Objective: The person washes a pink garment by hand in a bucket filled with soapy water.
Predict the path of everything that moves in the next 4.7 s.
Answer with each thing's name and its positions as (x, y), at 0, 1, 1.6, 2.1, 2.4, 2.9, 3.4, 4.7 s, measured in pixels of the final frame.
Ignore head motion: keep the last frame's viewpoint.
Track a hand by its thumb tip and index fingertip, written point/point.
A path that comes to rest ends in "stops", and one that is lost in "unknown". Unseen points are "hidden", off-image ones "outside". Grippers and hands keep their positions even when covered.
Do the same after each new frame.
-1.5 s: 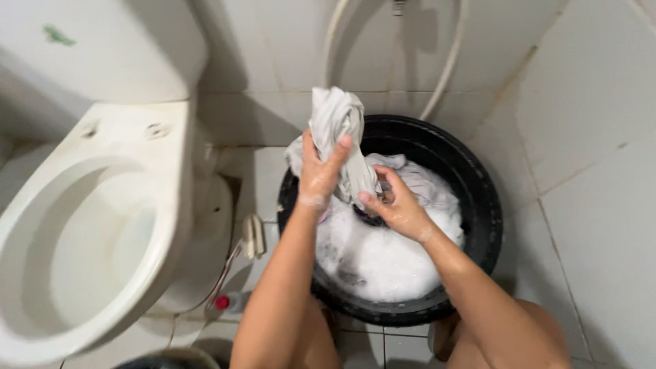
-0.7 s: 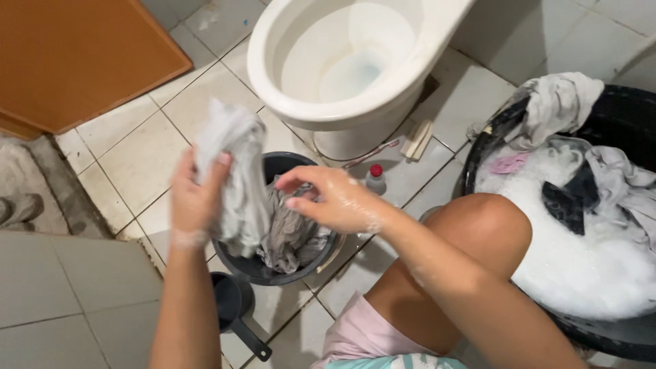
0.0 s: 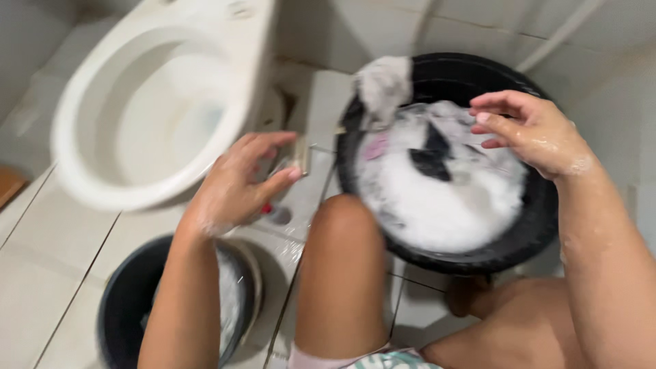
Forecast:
pink ribbed garment: (375, 147) (391, 151) (495, 148) (556, 149) (511, 147) (520, 150) (551, 148) (529, 149)
left hand: (299, 173)/(291, 135) (402, 176)/(388, 165) (538, 112)/(521, 108) (591, 75)/(586, 96) (559, 95)/(558, 119) (511, 143)/(521, 109) (525, 76)/(526, 66) (519, 169)/(526, 140)
right hand: (483, 118)/(475, 105) (531, 199)/(531, 184) (527, 196)/(528, 184) (529, 190)/(532, 178) (495, 191)/(499, 174) (564, 151)/(543, 132) outside/(612, 129) (601, 133)/(563, 118)

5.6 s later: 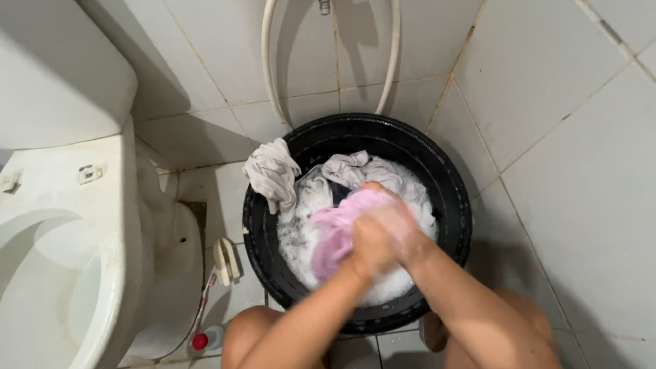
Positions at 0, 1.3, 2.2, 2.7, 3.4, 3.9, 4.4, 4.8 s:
pink ribbed garment: (341, 225) hidden (366, 177) (356, 180) (382, 191) (336, 202) (357, 192) (363, 189)
left hand: (379, 191)/(380, 186) (361, 253)/(363, 246) (337, 133)/(363, 136) (390, 167)/(379, 164) (342, 208)/(333, 199) (402, 186)/(394, 163) (324, 134)/(320, 146) (367, 211)/(366, 169)
right hand: (365, 185)/(347, 193) (376, 276)/(387, 272) (411, 133)/(370, 141) (368, 172)/(347, 179) (426, 148)/(398, 150) (376, 169)/(355, 178) (353, 184)/(348, 198) (379, 162)/(360, 161)

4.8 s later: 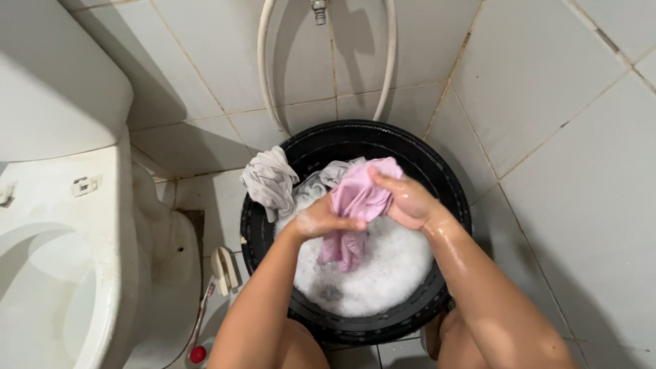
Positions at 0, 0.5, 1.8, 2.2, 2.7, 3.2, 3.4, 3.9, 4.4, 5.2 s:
pink ribbed garment: (358, 201) (328, 187) (384, 182) (340, 211) (352, 209) (355, 187) (369, 185) (328, 207) (356, 201) (355, 187)
left hand: (361, 222)/(360, 181) (374, 182)/(360, 164) (327, 182)/(330, 186) (420, 213)/(406, 187) (330, 153)/(322, 163) (349, 197)/(337, 154) (341, 207)/(334, 189) (392, 193)/(384, 171) (328, 146)/(322, 161) (309, 159)/(312, 155)
right hand: (373, 174)/(354, 173) (373, 169)/(350, 183) (496, 140)/(409, 128) (390, 191)/(378, 178) (357, 201)/(353, 204) (392, 173)/(371, 177) (418, 148)/(380, 148) (362, 172)/(348, 182) (363, 186)/(350, 189) (403, 152)/(371, 163)

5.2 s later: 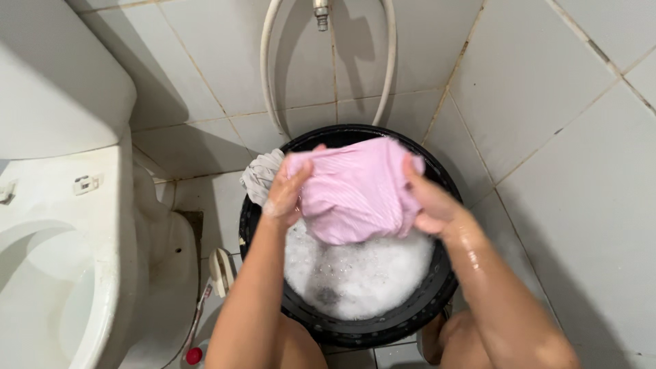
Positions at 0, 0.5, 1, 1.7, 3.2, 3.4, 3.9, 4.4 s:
pink ribbed garment: (356, 191) (340, 194) (336, 217) (360, 188) (321, 185) (327, 176) (354, 188) (355, 225)
left hand: (310, 162)/(313, 158) (378, 188)/(377, 188) (304, 149)/(306, 152) (301, 162)/(324, 166) (276, 149)/(295, 138) (272, 152)/(285, 139) (302, 153)/(311, 161) (349, 158)/(343, 168)
right hand: (404, 157)/(372, 167) (377, 187)/(360, 185) (369, 249)/(377, 235) (415, 154)/(379, 155) (339, 206)/(342, 177) (356, 184)/(357, 162) (404, 148)/(370, 154) (360, 190)/(346, 196)

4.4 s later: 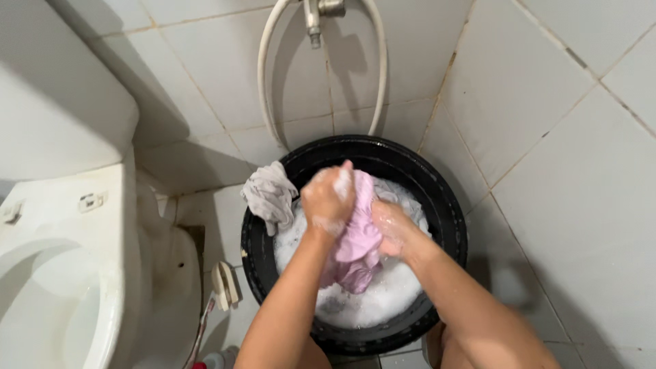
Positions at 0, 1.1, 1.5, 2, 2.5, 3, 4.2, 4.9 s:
pink ribbed garment: (357, 232) (383, 198) (345, 213) (356, 222) (384, 214) (333, 216) (359, 208) (334, 185)
left hand: (350, 166)/(345, 175) (317, 184)/(317, 168) (378, 207)/(376, 192) (323, 160)/(307, 162) (356, 232)/(357, 218) (415, 223)/(404, 199) (318, 175)/(354, 169) (316, 176)/(316, 147)
right hand: (362, 198)/(348, 203) (475, 146)/(417, 152) (386, 183)/(350, 194) (376, 194)/(355, 212) (409, 153)/(377, 166) (375, 190)/(357, 200) (388, 194)/(377, 196) (368, 202)/(373, 187)

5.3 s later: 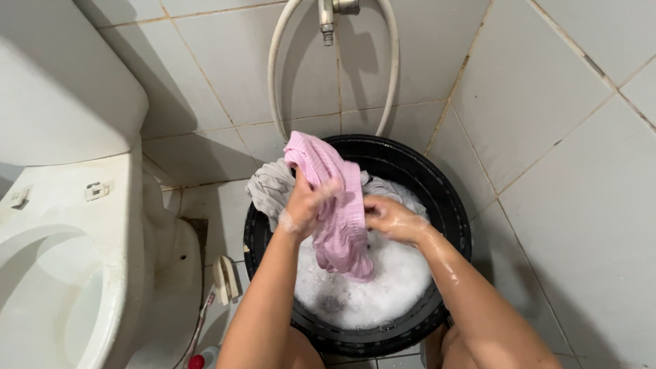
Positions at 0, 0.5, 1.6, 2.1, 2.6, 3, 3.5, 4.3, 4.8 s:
pink ribbed garment: (338, 207) (359, 199) (341, 214) (395, 198) (363, 206) (346, 217) (351, 213) (352, 197) (354, 222)
left hand: (334, 183)/(322, 157) (294, 171)/(296, 152) (289, 153)/(281, 149) (374, 243)/(369, 210) (292, 155)/(324, 144) (380, 195)/(368, 188) (304, 171)/(300, 182) (304, 168)/(307, 161) (334, 167)/(327, 178)
right hand: (357, 221)/(347, 210) (442, 147)/(386, 153) (388, 242)/(395, 247) (452, 159)/(411, 147) (428, 151)/(387, 166) (375, 190)/(352, 196) (388, 171)/(354, 172) (408, 161)/(378, 164) (360, 188)/(341, 198)

